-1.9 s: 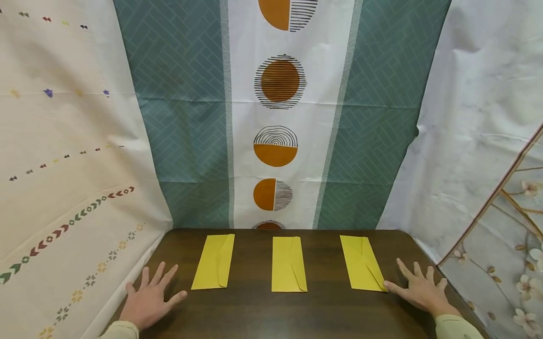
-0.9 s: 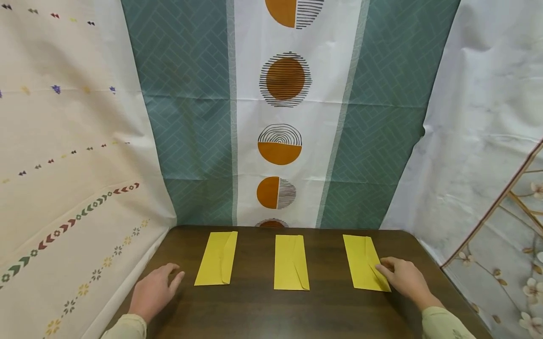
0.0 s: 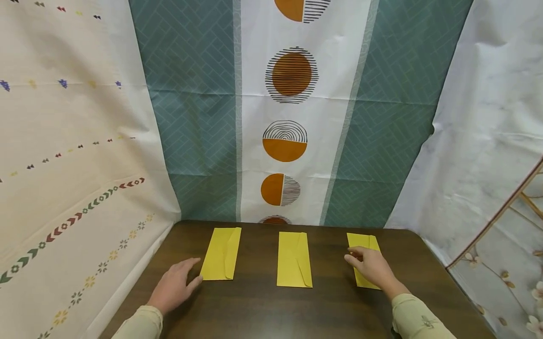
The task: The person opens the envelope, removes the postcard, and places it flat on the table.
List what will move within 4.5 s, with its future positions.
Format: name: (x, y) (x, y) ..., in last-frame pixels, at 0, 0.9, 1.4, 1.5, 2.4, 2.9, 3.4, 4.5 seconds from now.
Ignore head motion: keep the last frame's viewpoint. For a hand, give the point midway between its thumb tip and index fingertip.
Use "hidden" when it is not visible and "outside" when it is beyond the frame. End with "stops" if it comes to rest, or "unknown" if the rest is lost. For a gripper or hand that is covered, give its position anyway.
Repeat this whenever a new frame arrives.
left hand: (197, 270) (210, 266) (216, 265) stops
right hand: (344, 256) (271, 266) (246, 271) (243, 272) (237, 282) (234, 279) (231, 269) (233, 268)

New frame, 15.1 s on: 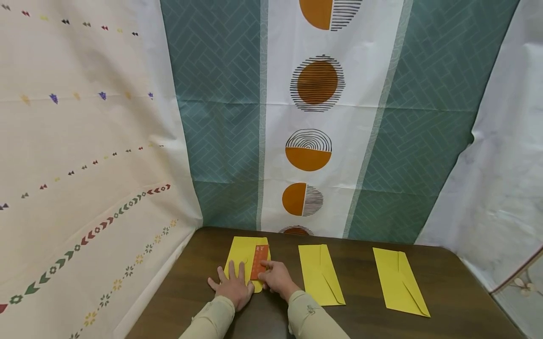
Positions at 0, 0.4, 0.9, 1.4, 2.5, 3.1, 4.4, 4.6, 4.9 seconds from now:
orange postcard: (259, 262) (260, 262) (261, 263) (262, 264) (262, 264) (264, 265) (281, 267) stops
right hand: (256, 270) (258, 270) (261, 271) (262, 272) (263, 266) (266, 268) (287, 271) stops

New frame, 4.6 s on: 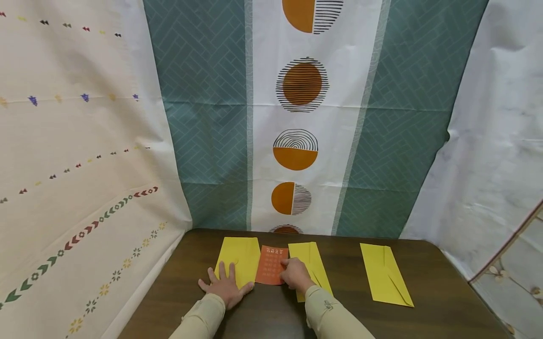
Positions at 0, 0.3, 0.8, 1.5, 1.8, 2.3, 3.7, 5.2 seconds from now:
left hand: (239, 276) (240, 278) (239, 277) (234, 271) (229, 258) (266, 272) (308, 307) (308, 308)
right hand: (278, 270) (278, 270) (275, 270) (291, 263) (327, 260) (348, 271) (316, 278) (317, 274)

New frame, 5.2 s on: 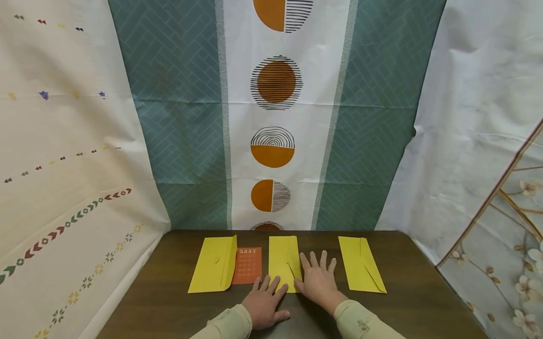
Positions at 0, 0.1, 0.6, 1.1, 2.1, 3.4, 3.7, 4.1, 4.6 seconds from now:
right hand: (296, 268) (297, 268) (308, 268) (308, 273) (307, 278) (299, 263) (298, 259) (299, 255) (299, 255)

